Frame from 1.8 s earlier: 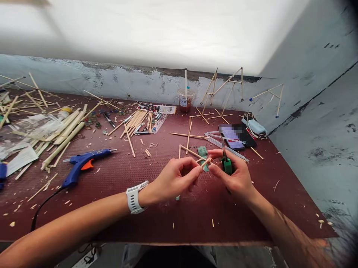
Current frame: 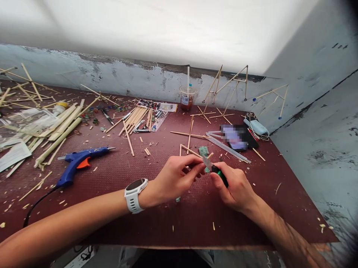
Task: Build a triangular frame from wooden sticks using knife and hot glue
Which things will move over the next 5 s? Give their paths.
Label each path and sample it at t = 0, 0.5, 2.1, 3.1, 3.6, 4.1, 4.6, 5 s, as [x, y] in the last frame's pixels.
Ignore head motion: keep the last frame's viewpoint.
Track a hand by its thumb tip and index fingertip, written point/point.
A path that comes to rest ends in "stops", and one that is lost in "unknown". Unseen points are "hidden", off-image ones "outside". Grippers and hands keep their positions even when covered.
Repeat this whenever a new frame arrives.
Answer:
green-handled knife: [215, 170] [214, 171] [222, 163] [235, 162] [239, 165] [226, 169] [214, 166] [184, 185]
short thin wooden stick: [206, 159] [207, 158] [205, 155] [208, 154] [212, 157] [210, 163] [183, 160] [164, 176]
left hand: [205, 167]/[205, 173] [204, 167]/[204, 175] [199, 164]/[199, 166] [211, 159]/[208, 160] [212, 165]/[209, 161] [211, 164]/[210, 164] [171, 165]/[181, 165] [160, 183]/[156, 188]
right hand: [212, 175]/[209, 172] [211, 175]/[209, 175] [220, 163]/[218, 169] [232, 169]/[225, 160] [220, 165]/[222, 161] [209, 168]/[210, 170] [210, 174]/[211, 166] [182, 190]/[183, 178]

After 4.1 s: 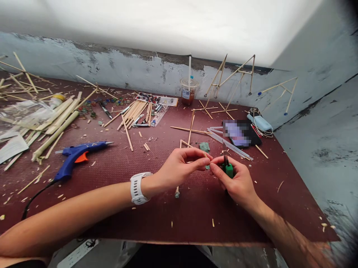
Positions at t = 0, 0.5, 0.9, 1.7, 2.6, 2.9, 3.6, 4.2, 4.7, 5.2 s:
green-handled knife: [228, 166] [215, 163] [184, 182] [194, 164] [184, 187] [184, 186] [224, 146] [185, 186] [185, 183] [208, 159]
short thin wooden stick: [211, 160] [183, 156] [164, 172] [170, 166] [176, 175] [176, 174] [173, 181] [174, 171] stops
left hand: [213, 161]/[211, 161] [171, 161]/[181, 161] [159, 178]/[155, 183] [166, 172]/[164, 176] [171, 182]/[165, 195] [170, 182]/[165, 194] [167, 184]/[160, 196] [169, 181]/[165, 191] stops
right hand: [210, 165]/[211, 167] [211, 171]/[212, 163] [182, 186]/[183, 174] [186, 168]/[191, 161] [181, 192]/[178, 186] [180, 192]/[180, 186] [215, 153]/[215, 153] [181, 191]/[181, 191] [180, 189]/[181, 185] [203, 161]/[203, 163]

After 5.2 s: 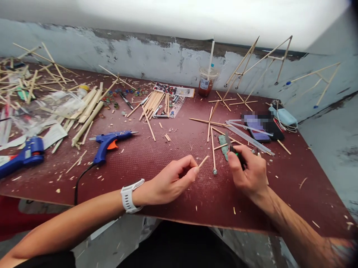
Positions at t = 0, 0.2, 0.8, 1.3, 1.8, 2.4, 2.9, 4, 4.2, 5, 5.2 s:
green-handled knife: [234, 152] [216, 170] [213, 169] [228, 153] [237, 154] [236, 159] [239, 156] [212, 167] [212, 164] [219, 165] [216, 167]
short thin wooden stick: [202, 163] [202, 162] [203, 161] [206, 168] [209, 168] [209, 169] [207, 163] [205, 160] [204, 158] [210, 161] [208, 163]
left hand: [199, 169]/[192, 178] [200, 169]/[194, 177] [203, 169]/[194, 176] [204, 175]/[195, 183] [209, 171]/[205, 180] [211, 178]/[211, 183] [211, 169]/[205, 177] [199, 169]/[198, 175] [197, 167]/[197, 172] [207, 163]/[209, 168] [208, 169]/[205, 174]
right hand: [230, 154]/[229, 155] [212, 175]/[211, 173] [209, 174]/[208, 169] [227, 147]/[226, 153] [213, 160]/[218, 154] [212, 161]/[217, 161] [221, 159]/[223, 152] [206, 169]/[213, 173] [207, 165]/[214, 168] [214, 168]/[218, 172] [211, 171]/[216, 176]

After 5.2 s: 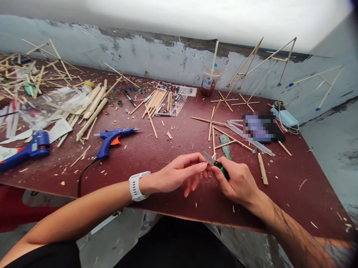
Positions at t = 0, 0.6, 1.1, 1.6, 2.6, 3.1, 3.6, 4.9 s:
green-handled knife: [218, 165] [212, 167] [213, 165] [217, 168] [242, 147] [232, 159] [214, 170] [230, 160]
left hand: [209, 166]/[207, 172] [208, 166]/[202, 176] [206, 164]/[200, 173] [207, 166]/[199, 176] [203, 176]/[196, 184] [211, 171]/[206, 181] [206, 169]/[201, 177] [209, 171]/[202, 181]
right hand: [212, 169]/[217, 174] [206, 170]/[213, 175] [207, 166]/[212, 168] [211, 171]/[216, 177] [238, 145]/[239, 156] [212, 163]/[214, 164] [207, 174]/[210, 174] [211, 164]/[210, 160]

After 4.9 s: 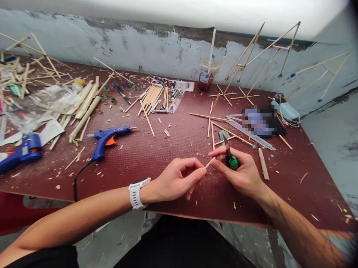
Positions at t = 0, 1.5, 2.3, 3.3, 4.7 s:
green-handled knife: [230, 157] [234, 160] [237, 152] [237, 155] [213, 161]
short thin wooden stick: [209, 164] [208, 161] [203, 159] [208, 154] [205, 155]
left hand: [209, 169]/[202, 179] [205, 166]/[206, 167] [205, 161]/[194, 162] [210, 164]/[206, 164] [208, 161]/[197, 164]
right hand: [210, 162]/[210, 157] [213, 163]/[216, 159] [217, 155]/[219, 154] [217, 157]/[219, 153] [208, 164]/[211, 163]

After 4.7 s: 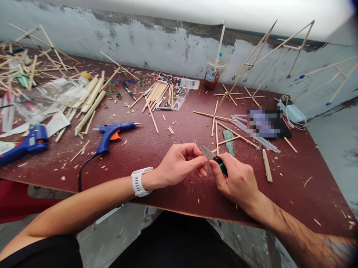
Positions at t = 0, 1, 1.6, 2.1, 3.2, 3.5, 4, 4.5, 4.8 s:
green-handled knife: [217, 160] [237, 157] [233, 156] [241, 155] [217, 167] [216, 165] [219, 160] [243, 145] [218, 165]
short thin wooden stick: [210, 154] [212, 157] [209, 163] [213, 152] [214, 158] [212, 157] [213, 153] [212, 157] [212, 157]
left hand: [212, 160]/[201, 163] [211, 158]/[207, 159] [216, 163]/[206, 156] [213, 159]/[208, 165] [206, 167]/[204, 176] [206, 165]/[204, 173] [211, 159]/[203, 169] [206, 163]/[203, 169] [208, 164]/[205, 169]
right hand: [212, 162]/[214, 163] [217, 157]/[219, 156] [213, 160]/[214, 151] [227, 155]/[226, 150] [212, 171]/[214, 173] [210, 168]/[214, 172] [212, 163]/[217, 166] [241, 144]/[240, 156] [212, 168]/[217, 174]

